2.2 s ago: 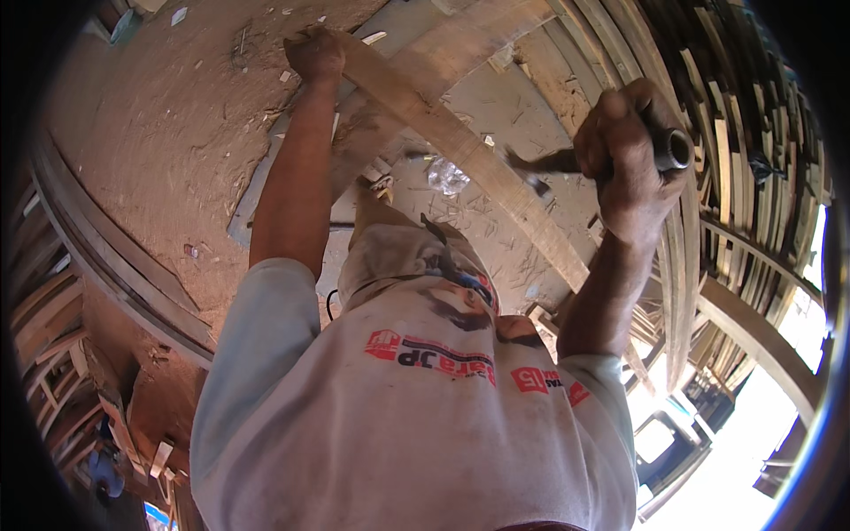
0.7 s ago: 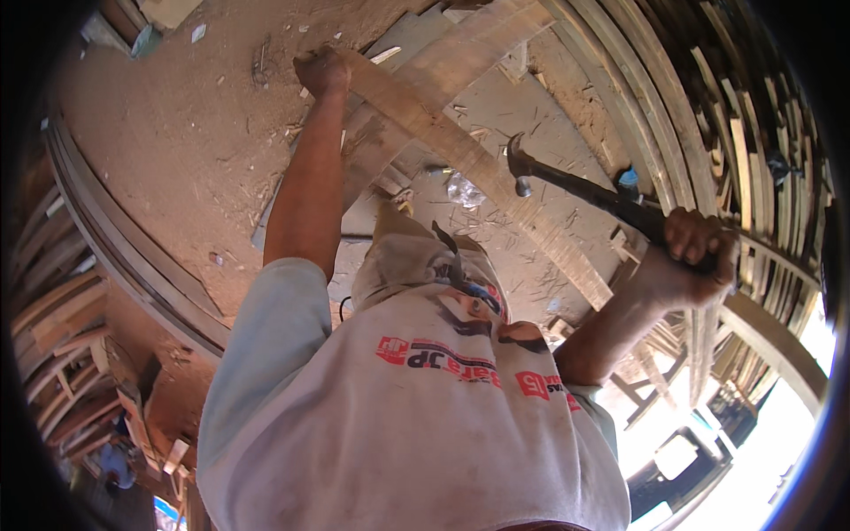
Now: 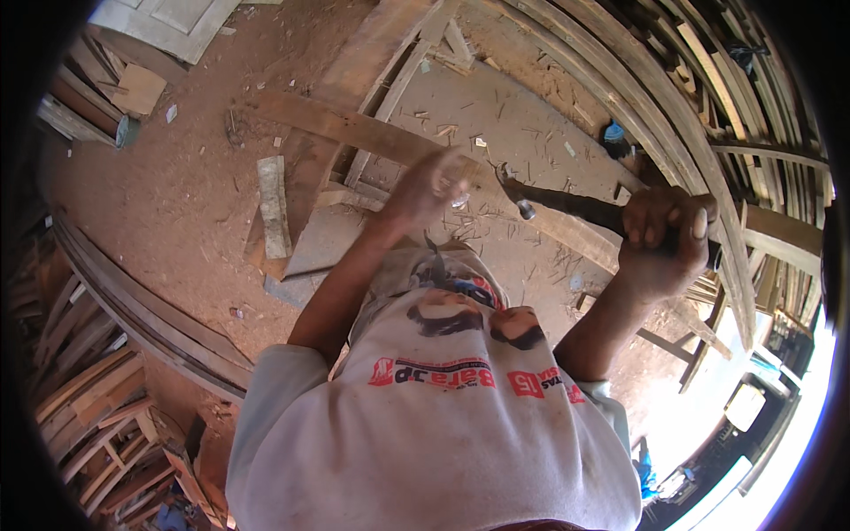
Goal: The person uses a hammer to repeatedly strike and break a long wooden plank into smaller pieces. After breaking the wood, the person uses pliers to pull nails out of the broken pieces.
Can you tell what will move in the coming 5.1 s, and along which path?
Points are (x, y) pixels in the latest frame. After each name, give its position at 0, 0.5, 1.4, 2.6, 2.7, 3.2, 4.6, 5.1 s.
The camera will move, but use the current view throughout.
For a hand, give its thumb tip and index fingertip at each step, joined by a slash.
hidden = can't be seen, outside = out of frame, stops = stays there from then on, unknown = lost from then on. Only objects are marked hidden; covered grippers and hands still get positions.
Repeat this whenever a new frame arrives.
claw hammer with black handle: (598, 212) (645, 298) (610, 245) (515, 178) (521, 180) (361, 68) (296, 93) (346, 88)
short pale wooden block: (274, 207) (274, 207) (274, 207) (277, 195) (274, 190) (275, 182) (281, 181) (268, 187)
left hand: (465, 181)/(460, 151) (538, 221)/(535, 211) (431, 162)/(402, 136) (280, 183)/(275, 199) (280, 181)/(274, 195) (293, 175)/(278, 186) (300, 172)/(282, 184) (286, 178)/(275, 193)
right hand: (706, 214)/(681, 221) (711, 340)/(694, 329) (660, 232)/(643, 232) (497, 169)/(520, 167) (518, 178)/(526, 163) (334, 23)/(363, 29) (278, 73)/(307, 66) (372, 11)/(387, 45)

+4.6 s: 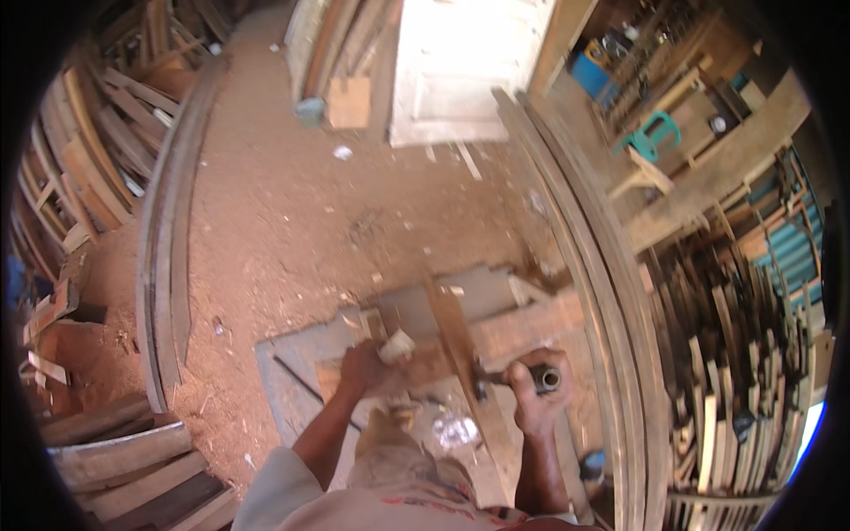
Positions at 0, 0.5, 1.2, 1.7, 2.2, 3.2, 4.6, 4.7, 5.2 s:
claw hammer with black handle: (510, 378) (526, 394) (560, 440) (550, 373) (471, 299) (507, 397) (551, 384) (541, 375) (528, 338)
short pale wooden block: (390, 350) (373, 337) (371, 359) stops
left hand: (407, 359)/(380, 344) (390, 347)/(366, 339) (435, 345)/(422, 311) (447, 286)/(417, 272) (450, 283)/(412, 262) (448, 279)/(409, 261) (466, 338)/(434, 315) (471, 379)/(457, 373) (472, 387)/(478, 404)
right hand: (517, 362)/(525, 366) (578, 373)/(563, 392) (595, 481)/(575, 472) (616, 344)/(585, 349) (447, 217)/(456, 244) (527, 451)/(522, 427) (643, 338)/(611, 353) (626, 313)/(596, 337) (584, 250)/(575, 275)

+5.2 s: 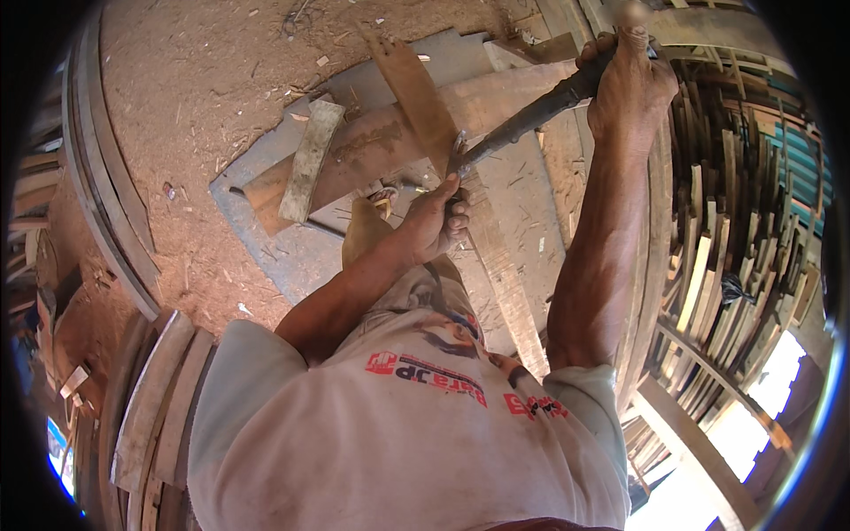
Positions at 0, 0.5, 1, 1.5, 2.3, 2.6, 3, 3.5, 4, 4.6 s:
claw hammer with black handle: (538, 113) (524, 94) (551, 189) (515, 218) (556, 183) (543, 132) (561, 233) (572, 261) (561, 204) (550, 251)
left hand: (454, 175)/(464, 198) (457, 160)/(473, 186) (454, 178)/(444, 207) (440, 181)/(414, 190) (455, 196)/(437, 214) (440, 81)/(400, 42) (430, 66)/(406, 37) (434, 153)/(448, 127) (450, 182)/(455, 137) (448, 179)/(459, 149)
right hand: (635, 8)/(613, 39) outside (676, 202)/(655, 208) (597, 249)/(573, 246) (667, 192)/(641, 186) (595, 28)/(577, 59) (671, 295)/(642, 308) (651, 323)/(625, 319) (621, 141)/(595, 179) (639, 333)/(612, 319)

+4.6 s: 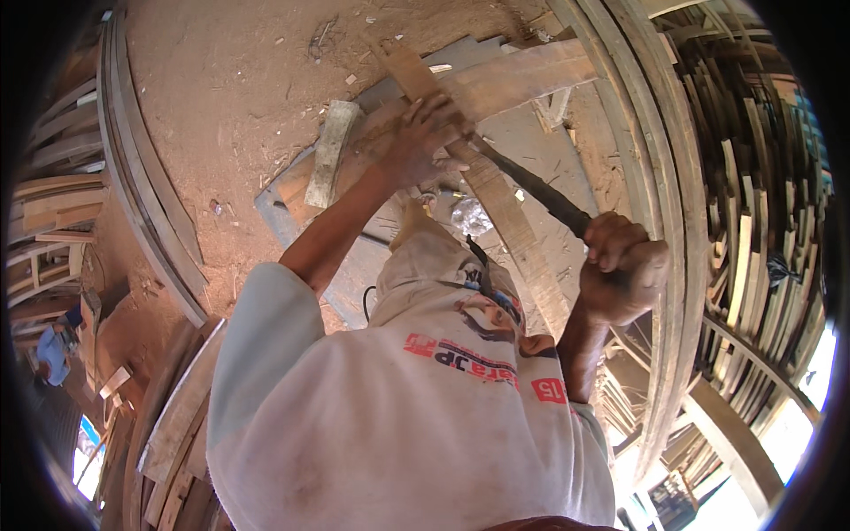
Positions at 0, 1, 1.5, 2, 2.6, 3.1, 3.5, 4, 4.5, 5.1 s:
claw hammer with black handle: (547, 198) (615, 443) (581, 451) (578, 465) (607, 474) (612, 474) (619, 474) (622, 473) (619, 478) (606, 479)
short pale wooden block: (331, 153) (322, 119) (563, 290) (558, 272) (616, 288) (687, 334) (676, 389) stops
left hand: (466, 164)/(473, 134) (334, 126)/(304, 101) (541, 273)/(562, 244) (546, 267)/(546, 223) (600, 284)/(606, 246) (674, 315)/(696, 301) (581, 398)/(608, 377) (565, 389)/(584, 372) stops
right hand: (658, 278)/(630, 271) (625, 512)/(622, 500) (583, 500)/(581, 490) (573, 512)/(571, 501) (610, 505)/(606, 498) (618, 505)/(612, 498) (629, 494)/(624, 488) (626, 471)/(621, 473) (622, 485)/(617, 484) (626, 484)/(626, 478)

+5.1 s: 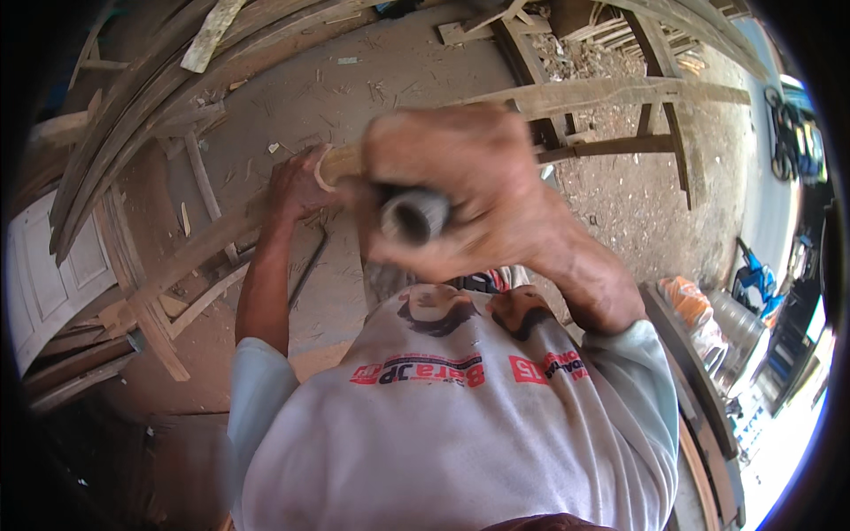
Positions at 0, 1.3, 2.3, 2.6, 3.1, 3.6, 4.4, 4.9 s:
claw hammer with black handle: (418, 212) (595, 134) (350, 232) (346, 177) (351, 98) (547, 110) (562, 159) (575, 178)
left hand: (355, 182)/(338, 146) (461, 132)/(457, 118) (357, 183)/(353, 132) (359, 177)/(357, 129) (362, 167)/(356, 124) (363, 173)/(350, 129) (387, 111)/(366, 57) (387, 163)/(369, 118)
right hand: (554, 91)/(545, 84) (724, 149)/(709, 160) (355, 296)/(386, 264) (337, 109)/(381, 113) (251, 8)/(302, 20) (685, 84)/(662, 103) (659, 167)/(637, 169) (655, 181)/(628, 183)

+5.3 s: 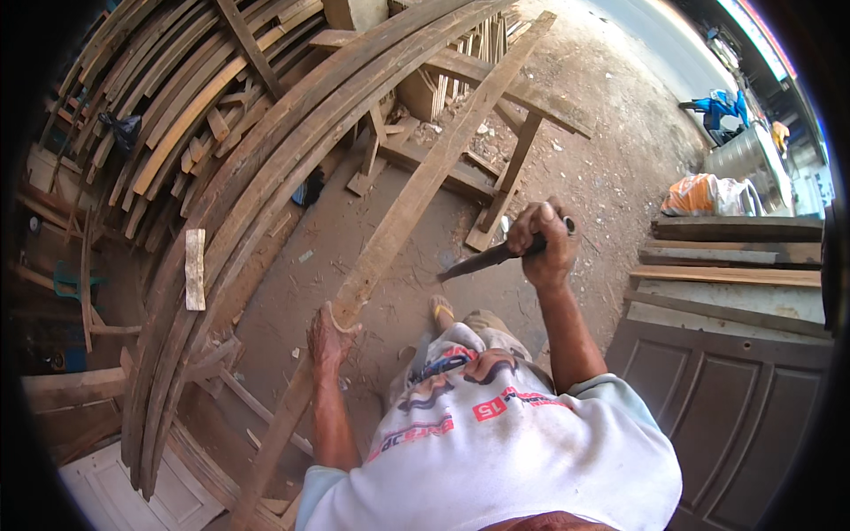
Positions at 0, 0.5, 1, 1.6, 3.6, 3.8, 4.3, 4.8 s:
claw hammer with black handle: (495, 255) (576, 268) (521, 103) (488, 94) (446, 112) (436, 136) (465, 80) (465, 76)
short pale wooden block: (195, 269) (195, 269) (195, 269) (195, 269) (491, 133) (486, 134) (489, 127) (482, 144)
left hand: (356, 329)/(329, 307) (332, 372)/(296, 346) (354, 334)/(317, 322) (305, 299)/(284, 302) (502, 132)/(480, 150) (498, 132)/(474, 148) (498, 128)/(480, 149) (466, 145)/(462, 164)
right hand: (547, 208)/(540, 226) (632, 207)/(624, 225) (592, 69)/(586, 96) (522, 39)/(523, 57) (368, 149)/(377, 146) (368, 190)/(371, 186) (412, 90)/(410, 96) (417, 61)/(416, 68)

